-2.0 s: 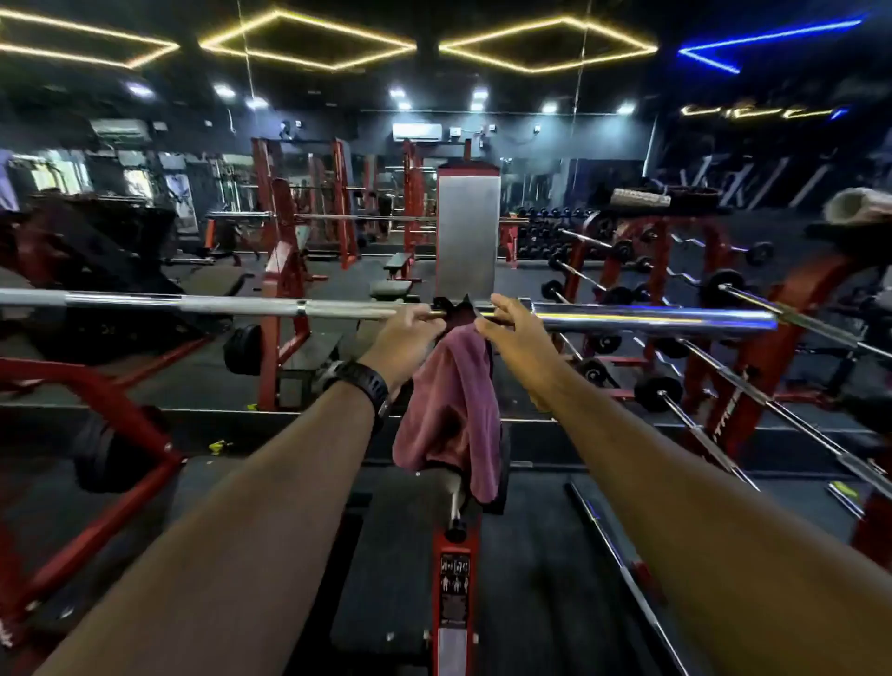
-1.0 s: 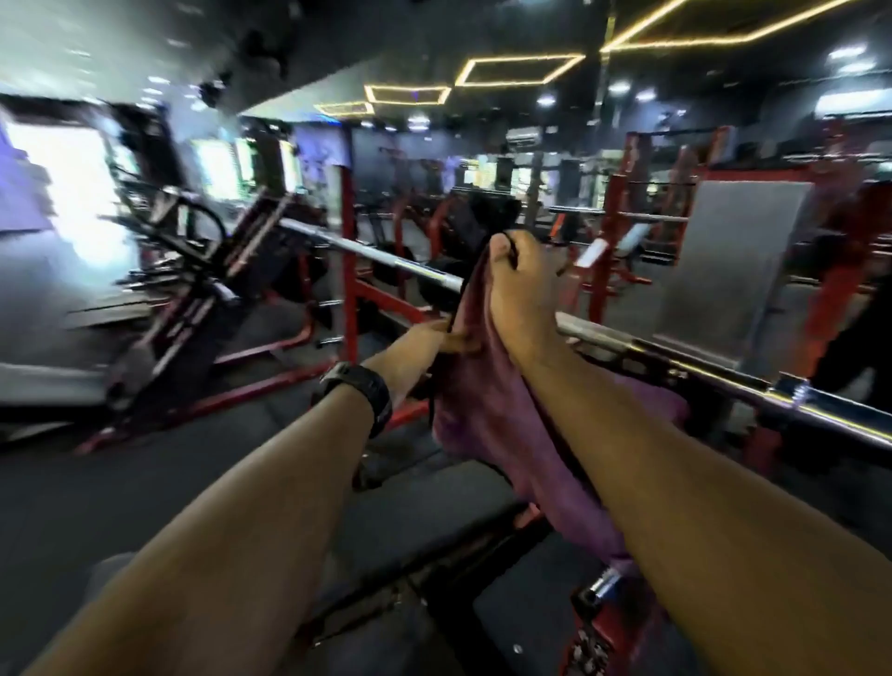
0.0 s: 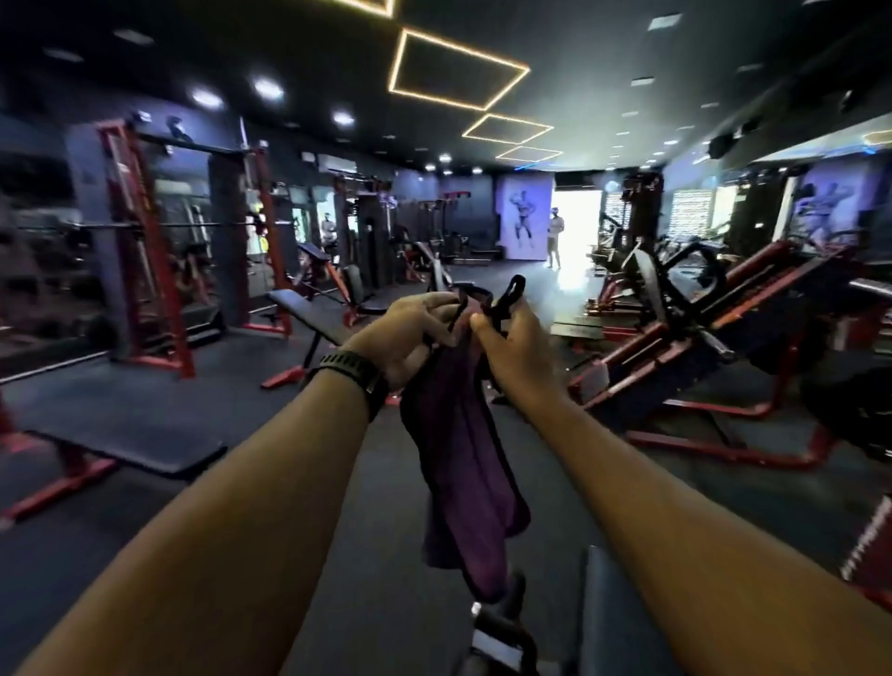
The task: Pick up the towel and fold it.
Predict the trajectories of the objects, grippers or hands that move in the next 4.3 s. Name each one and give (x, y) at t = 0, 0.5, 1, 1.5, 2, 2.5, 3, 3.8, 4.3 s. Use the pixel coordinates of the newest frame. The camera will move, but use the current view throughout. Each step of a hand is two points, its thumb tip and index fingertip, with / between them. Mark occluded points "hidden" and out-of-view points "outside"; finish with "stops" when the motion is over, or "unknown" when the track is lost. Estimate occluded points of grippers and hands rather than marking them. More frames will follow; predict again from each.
gray and pink towel: (460, 439) (262, 432) (159, 382) (79, 376) outside outside (4, 333) outside outside
left hand: (448, 354)/(475, 312) (263, 327)/(268, 309) (142, 287)/(133, 281) (32, 296)/(33, 277) outside outside outside outside outside
right hand: (477, 317)/(486, 304) (260, 319)/(269, 307) (133, 313)/(137, 301) (74, 305)/(51, 288) outside outside/(6, 284) (1, 301)/(9, 284) outside/(4, 270) (14, 281)/(20, 281)

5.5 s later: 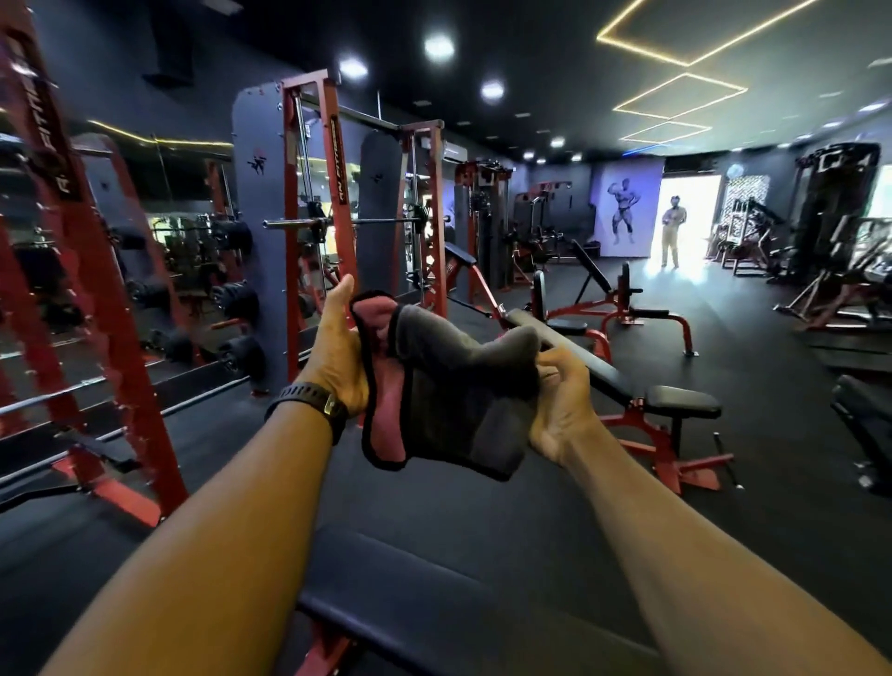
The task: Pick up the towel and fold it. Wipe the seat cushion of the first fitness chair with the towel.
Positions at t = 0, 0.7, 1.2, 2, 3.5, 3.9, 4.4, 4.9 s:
gray and pink towel: (449, 387) (444, 476) (535, 529) outside outside outside outside outside
left hand: (372, 285)/(409, 315) (452, 453)/(453, 440) (518, 526)/(536, 520) outside/(658, 654) outside/(645, 655) outside/(645, 653) outside/(646, 658) outside/(641, 660)
right hand: (521, 357)/(490, 362) (460, 420)/(477, 379) (526, 482)/(582, 467) outside/(745, 670) outside/(705, 671) outside/(697, 649) outside/(674, 656) outside/(677, 658)

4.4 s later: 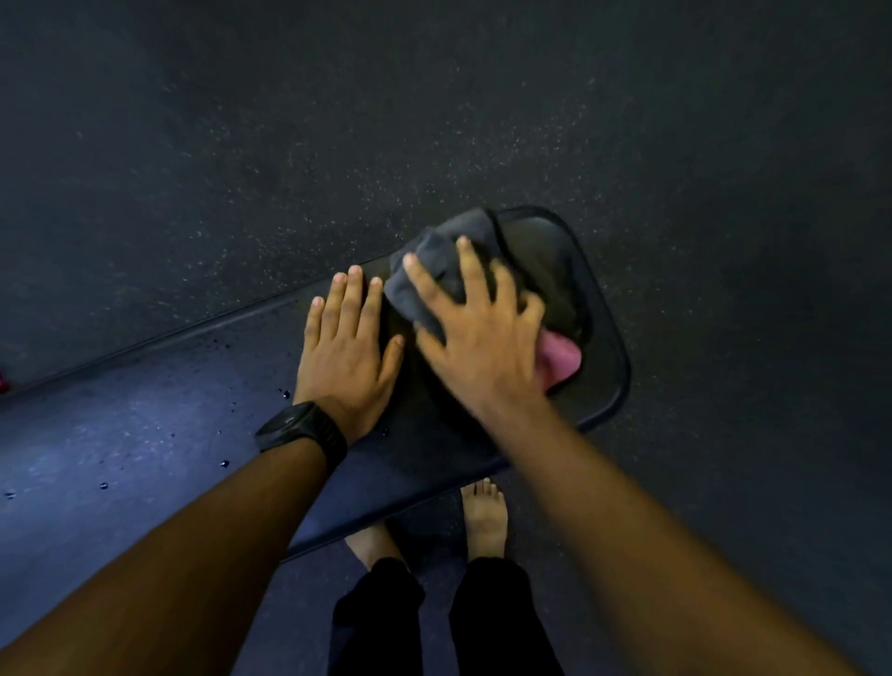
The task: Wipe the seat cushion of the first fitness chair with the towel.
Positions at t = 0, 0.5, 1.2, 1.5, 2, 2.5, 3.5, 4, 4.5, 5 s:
gray and pink towel: (460, 290) (467, 281) (507, 230) (490, 372) (382, 406) (339, 410) (269, 416) (244, 465) (233, 468) (204, 468)
left hand: (398, 333)/(371, 278) (396, 345)/(365, 289) (395, 355)/(360, 299) (388, 368)/(357, 311) (313, 409)/(282, 350) (266, 416)/(229, 359) (211, 443)/(179, 387) (179, 469)/(156, 405) (163, 474)/(142, 413) (129, 446)/(107, 395)
right hand: (416, 327)/(414, 252) (428, 324)/(420, 249) (466, 253)/(481, 177) (444, 421)/(462, 348) (345, 465)/(341, 394) (299, 472)/(290, 398) (234, 481)/(221, 406) (209, 522)/(188, 453) (197, 523)/(172, 457) (162, 525)/(134, 459)

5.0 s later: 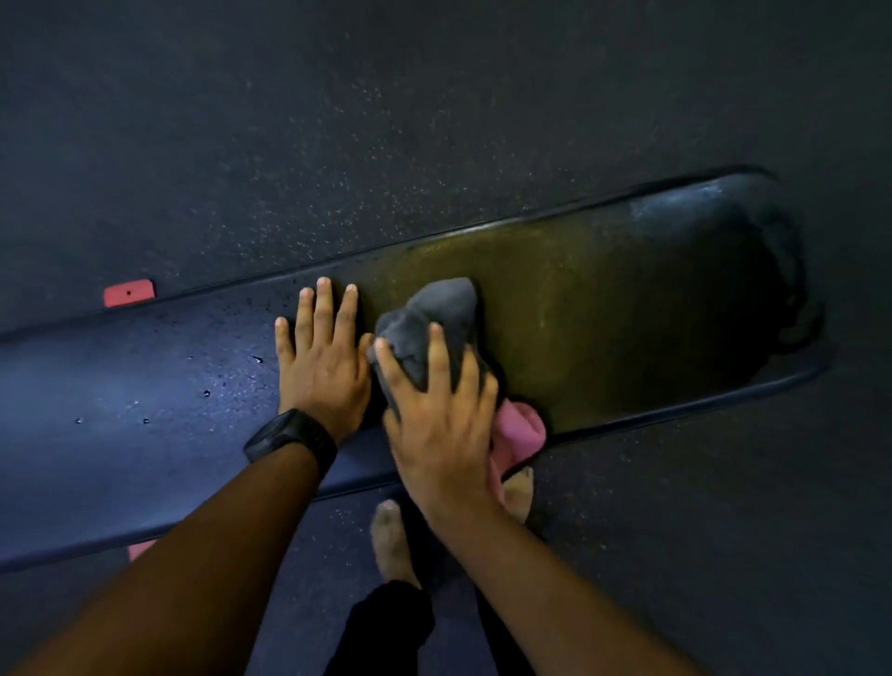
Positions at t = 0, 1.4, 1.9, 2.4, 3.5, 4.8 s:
gray and pink towel: (435, 360) (362, 390) (317, 390) (274, 386) (201, 342) (217, 414)
left hand: (363, 333)/(343, 287) (291, 361)/(272, 313) (233, 374)/(203, 327) (209, 384)/(186, 335) (157, 407)/(130, 359) (114, 426)/(96, 376)
right hand: (388, 406)/(387, 337) (323, 444)/(332, 375) (286, 448)/(286, 376) (240, 445)/(226, 374) (168, 386)/(130, 325) (182, 461)/(184, 392)

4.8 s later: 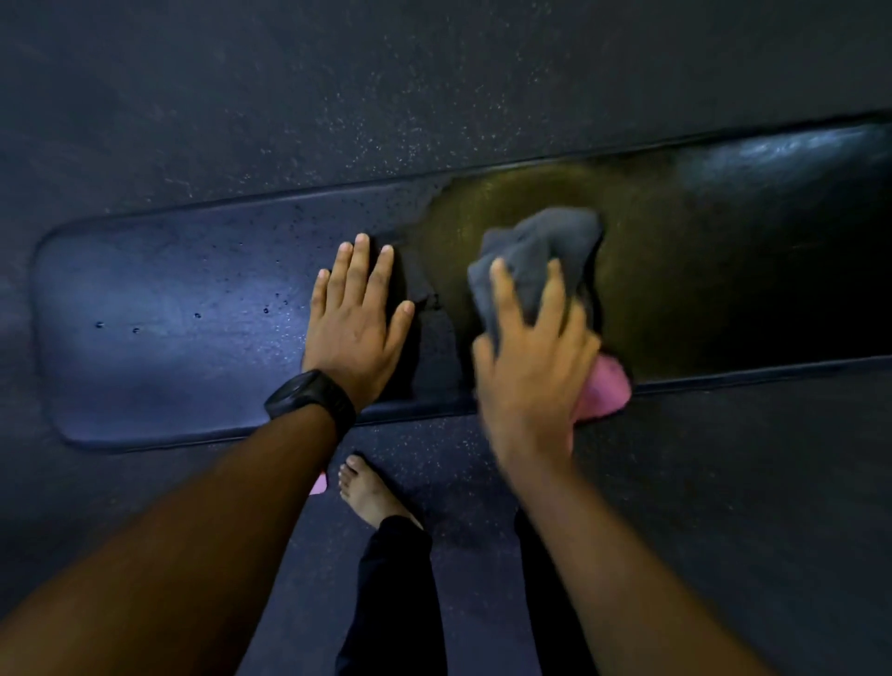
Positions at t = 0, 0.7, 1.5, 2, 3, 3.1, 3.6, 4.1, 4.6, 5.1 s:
gray and pink towel: (537, 290) (390, 281) (426, 273) (402, 271) (353, 294) (295, 351) (260, 360) (209, 348) (205, 333) (192, 317)
left hand: (402, 297)/(380, 244) (342, 305)/(314, 253) (304, 298)/(284, 248) (277, 299)/(255, 250) (235, 311)/(215, 261) (232, 313)/(217, 261) (175, 324)/(156, 271) (149, 329)/(135, 276) (134, 328)/(117, 273) (109, 321)/(88, 268)
right hand: (478, 338)/(508, 261) (345, 322)/(328, 253) (376, 325)/(391, 245) (355, 319)/(366, 241) (308, 342)/(315, 264) (260, 417)/(258, 340) (223, 419)/(220, 344) (181, 402)/(163, 330) (171, 383)/(160, 308) (160, 365)/(153, 291)

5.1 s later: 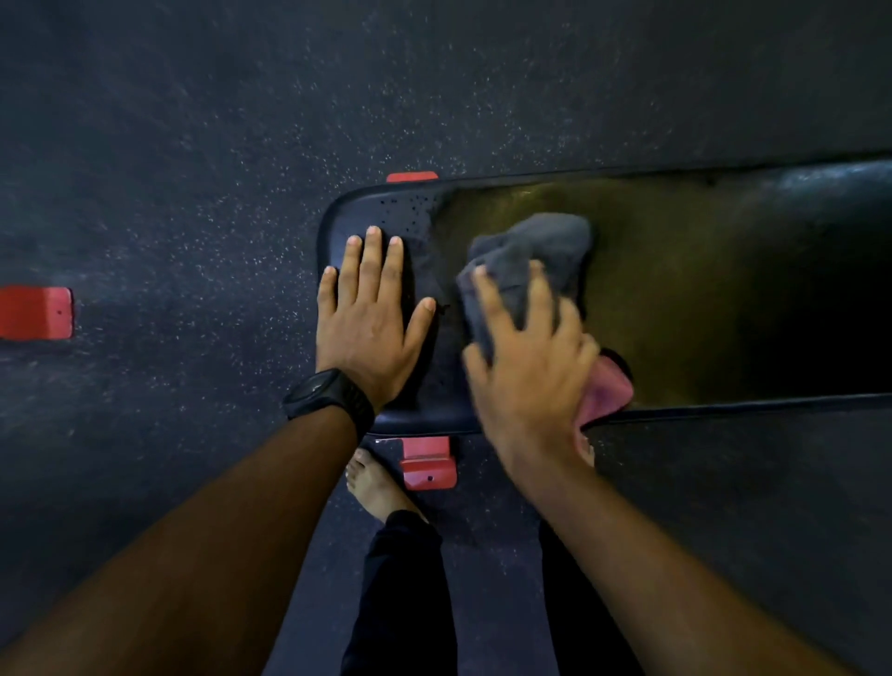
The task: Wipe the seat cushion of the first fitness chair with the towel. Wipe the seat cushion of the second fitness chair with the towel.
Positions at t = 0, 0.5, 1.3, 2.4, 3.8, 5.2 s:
gray and pink towel: (527, 295) (443, 318) (453, 262) (382, 285) (209, 198) hidden
left hand: (422, 296)/(387, 238) (381, 301)/(349, 242) (380, 410)/(335, 263) (349, 413)/(334, 260) (160, 45)/(179, 44) unknown
right hand: (467, 346)/(492, 266) (398, 373)/(410, 293) (402, 293)/(426, 212) (335, 332)/(350, 256) (112, 123)/(310, 39) unknown

